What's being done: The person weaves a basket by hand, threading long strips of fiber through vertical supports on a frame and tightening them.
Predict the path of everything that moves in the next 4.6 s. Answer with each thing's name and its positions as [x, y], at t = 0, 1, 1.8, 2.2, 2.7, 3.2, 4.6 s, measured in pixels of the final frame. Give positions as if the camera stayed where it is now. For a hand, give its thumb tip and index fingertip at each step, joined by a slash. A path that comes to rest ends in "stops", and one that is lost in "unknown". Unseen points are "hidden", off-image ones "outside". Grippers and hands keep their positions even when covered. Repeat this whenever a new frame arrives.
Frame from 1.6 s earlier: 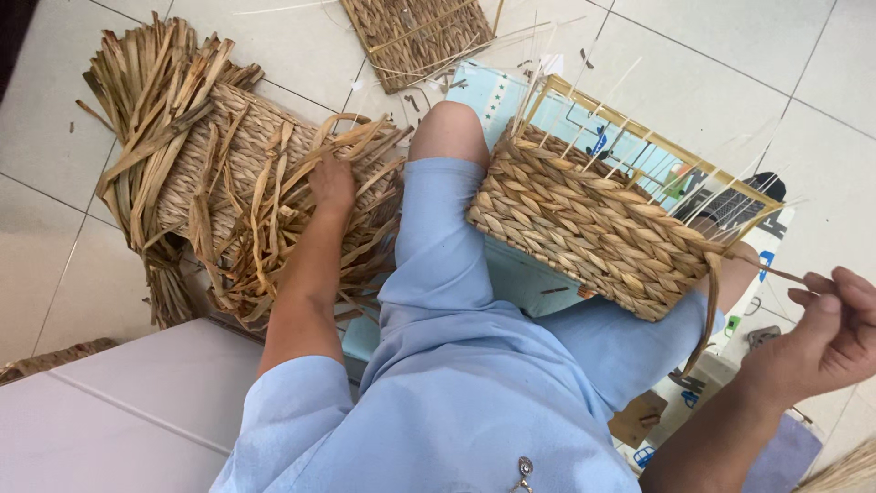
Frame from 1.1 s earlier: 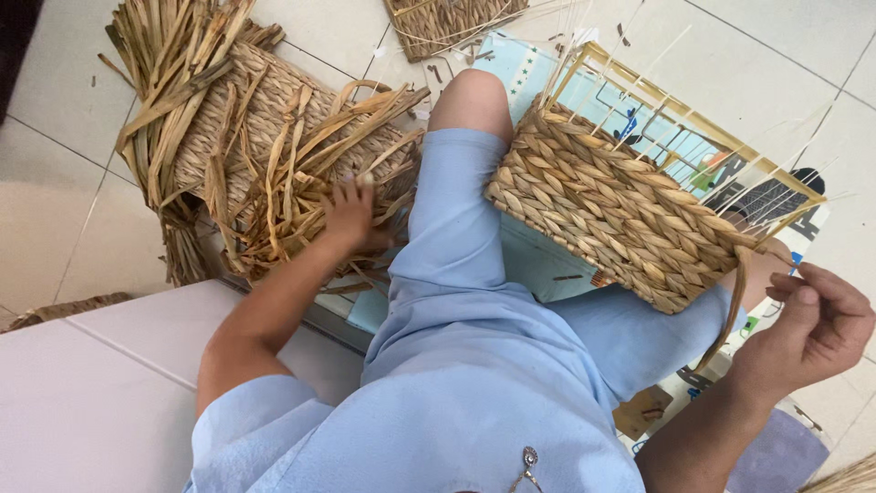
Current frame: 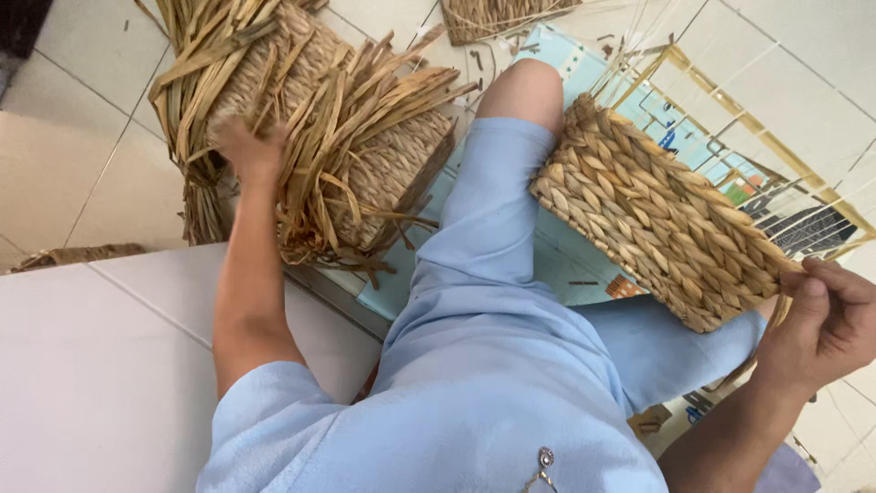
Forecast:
partly woven wire-frame basket: [677, 199] [677, 199] [677, 199] [677, 199] [645, 194] [628, 194] [624, 195]
long dried fiber strip: hidden [279, 19] [501, 116] outside [796, 277] [755, 279] [737, 302]
left hand: [293, 142]/[242, 119] [276, 69]/[283, 71] [328, 122]/[337, 121] [288, 135]/[243, 96] [741, 291]/[751, 287] [734, 253]/[746, 241] [747, 280]/[751, 280]
right hand: [813, 294]/[811, 287] [725, 245]/[718, 248] [664, 136]/[650, 135] [846, 211]/[849, 186] [806, 293]/[803, 284] [767, 279]/[763, 275] [746, 319]/[757, 319]

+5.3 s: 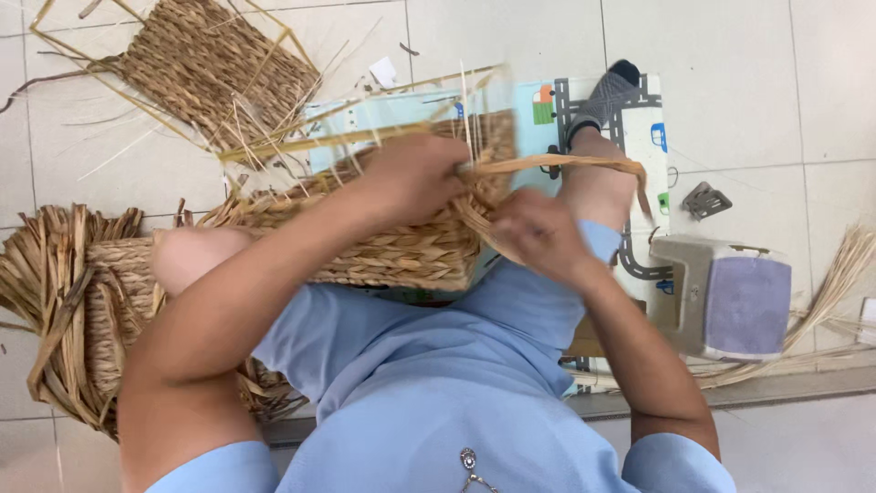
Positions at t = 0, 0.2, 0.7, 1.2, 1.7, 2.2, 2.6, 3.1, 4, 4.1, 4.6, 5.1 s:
partly woven wire-frame basket: [370, 192] [457, 201] [470, 194] [460, 180] [464, 182] [464, 179] [461, 180] [467, 184] [459, 184] [461, 184] [456, 184] [450, 188]
long dried fiber strip: [558, 162] [551, 203] [501, 203] [470, 193] [402, 124] [432, 177] [444, 186] [479, 196] [479, 213] [485, 219] [381, 206] [384, 197]
long dried fiber strip: [493, 236] [472, 311] [437, 294] [440, 295] [448, 297] [450, 297] [451, 295] [518, 291] hidden hidden hidden hidden
left hand: [466, 185]/[458, 176] [377, 223]/[377, 216] [340, 218]/[342, 207] [358, 211]/[351, 206] [363, 213]/[356, 209] [361, 209]/[354, 210] [363, 208]/[366, 203] [371, 211]/[369, 205] [367, 208]/[368, 207] [366, 207]/[366, 207] [374, 219]/[374, 210] [368, 202]/[367, 197]
right hand: [515, 215]/[513, 208] [624, 124]/[631, 113] [591, 120]/[590, 117] [450, 186]/[459, 173] [385, 212]/[373, 213] [419, 223]/[410, 218] [433, 213]/[442, 184] [387, 200]/[375, 187] [387, 209]/[384, 199] [386, 210]/[388, 204] [383, 209]/[397, 218] [385, 227]/[381, 223]

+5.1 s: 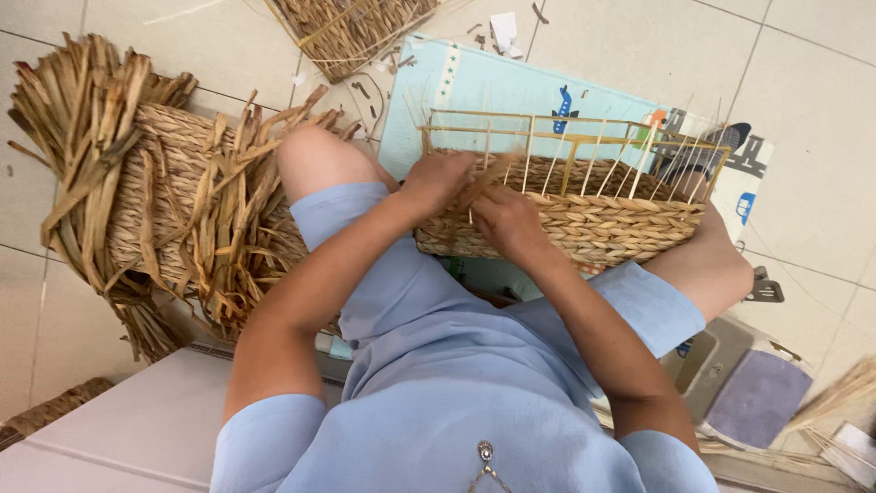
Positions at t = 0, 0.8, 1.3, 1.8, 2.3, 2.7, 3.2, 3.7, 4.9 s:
long dried fiber strip: [490, 175] [507, 203] [584, 183] [581, 206] [579, 203] [603, 252] [606, 254] [561, 236] [566, 279]
left hand: [469, 172]/[468, 166] [481, 177]/[485, 171] [486, 179]/[488, 170] [485, 187]/[488, 180] [487, 178]/[488, 176] [491, 180]/[486, 178] [490, 196]/[496, 182] [493, 184]/[501, 171] [499, 171]/[493, 177]
right hand: [481, 208]/[477, 201] [516, 205]/[519, 194] [504, 198]/[498, 184] [503, 169]/[497, 164] [528, 195]/[514, 190] [510, 194]/[513, 187] [514, 199]/[519, 191] [511, 179]/[511, 178] [549, 198]/[557, 196]

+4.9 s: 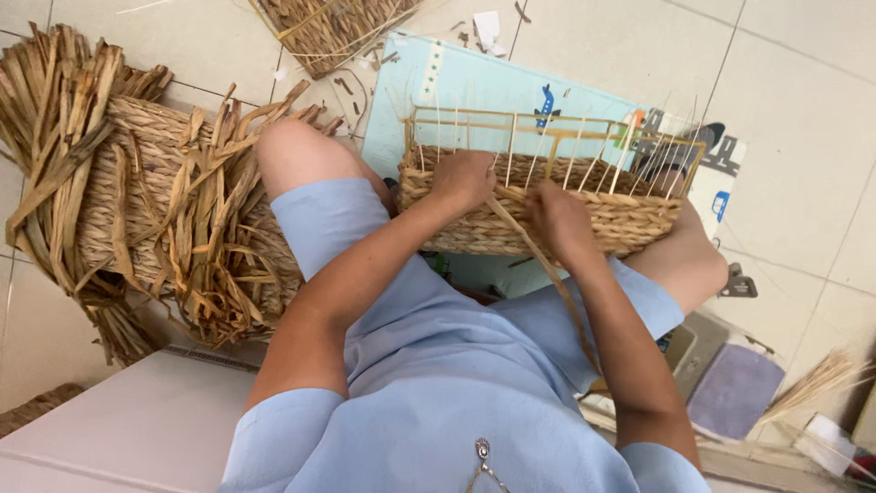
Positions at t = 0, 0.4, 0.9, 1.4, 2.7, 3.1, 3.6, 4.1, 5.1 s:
long dried fiber strip: hidden hidden hidden [105, 167] [620, 105] [595, 205] [616, 224] [508, 97] [650, 249]
left hand: [488, 173]/[481, 179] [407, 138]/[407, 129] [216, 208]/[219, 212] [115, 154]/[97, 148] [483, 228]/[483, 181] [445, 161]/[434, 167] [397, 120]/[384, 128] [357, 100]/[353, 101] [518, 195]/[510, 196]
right hand: [536, 200]/[543, 198] [695, 183]/[709, 180] [599, 173]/[609, 160] [512, 168]/[506, 161] [596, 201]/[593, 188] [737, 230]/[741, 223] [779, 230]/[805, 217] [792, 245]/[840, 230] [570, 222]/[581, 185]

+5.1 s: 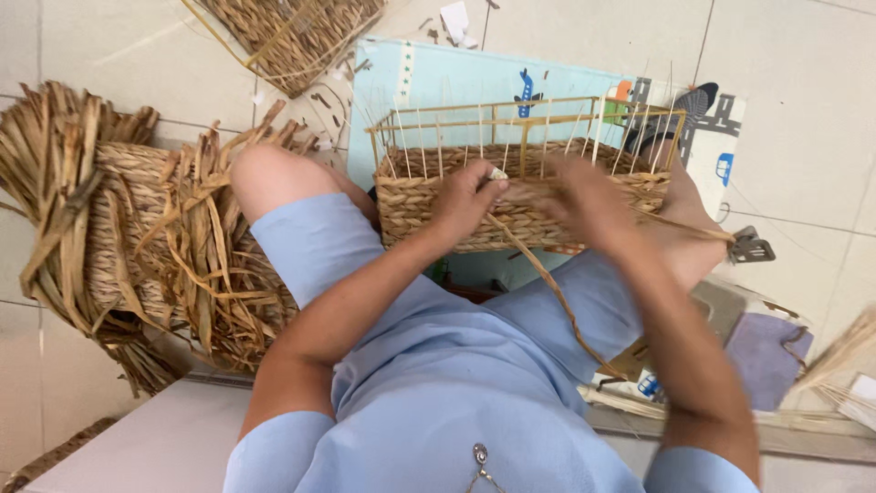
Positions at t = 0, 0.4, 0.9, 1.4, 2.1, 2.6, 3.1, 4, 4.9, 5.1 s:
long dried fiber strip: [550, 281] [550, 281] [543, 277] [480, 216] [573, 113] [589, 148] [587, 247] [604, 161] [613, 131] [625, 147]
long dried fiber strip: [643, 216] [623, 217] [627, 214] [618, 223] [618, 214] [619, 220] [577, 225] [609, 177] [611, 188] [540, 224]
left hand: [499, 181]/[492, 183] [476, 188]/[469, 186] [460, 188]/[454, 182] [459, 178]/[455, 169] [471, 178]/[467, 172] [475, 168]/[469, 172] [482, 169]/[482, 161] [494, 185]/[490, 177] [489, 180]/[496, 176] [485, 181]/[497, 176]
right hand: [556, 201]/[562, 161] [491, 192]/[487, 183] [483, 180]/[487, 174] [473, 187]/[479, 183] [507, 174]/[508, 164] [506, 179]/[502, 161] [570, 176]/[573, 169] [638, 189]/[669, 168] [514, 208]/[538, 157] [537, 186]/[536, 156]

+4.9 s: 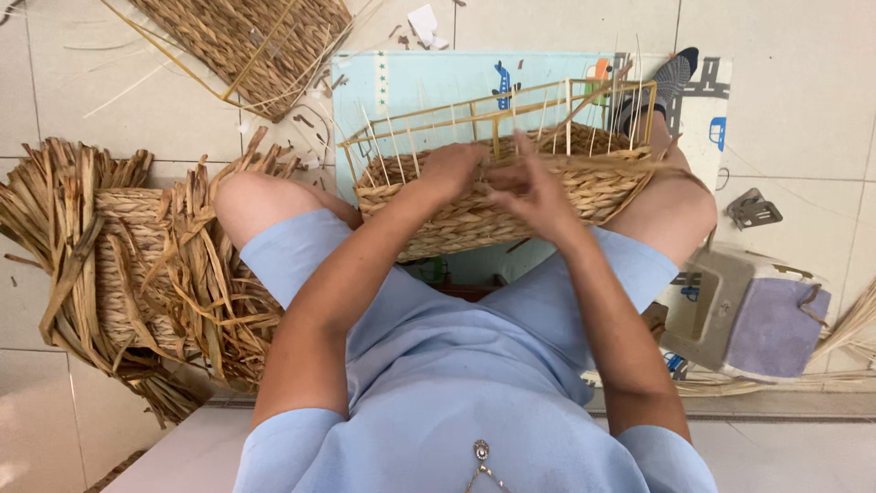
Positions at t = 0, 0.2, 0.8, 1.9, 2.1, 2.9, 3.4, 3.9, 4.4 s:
partly woven wire-frame basket: [501, 175] [502, 171] [505, 170] [502, 168] [503, 168] [497, 164] [496, 166] [455, 178] [461, 186]
long dried fiber strip: [582, 107] [594, 121] hidden hidden hidden hidden hidden hidden hidden
long dried fiber strip: [595, 164] [530, 210] [530, 207] [556, 145] [555, 123] [518, 155] [578, 122] [540, 177] [593, 173]
left hand: [474, 173]/[480, 168] [470, 175]/[481, 168] [484, 159]/[480, 164] [488, 165]/[490, 153] [483, 161]/[483, 158] [492, 166]/[491, 154] [502, 154]/[489, 158] [447, 169]/[437, 171] [452, 176]/[454, 172]
right hand: [496, 196]/[513, 144] [520, 172]/[514, 143] [527, 181]/[532, 174] [513, 158]/[510, 160] [491, 134]/[487, 124] [519, 172]/[525, 167] [634, 150]/[635, 149] [593, 184]/[596, 179] [669, 164]/[634, 186]

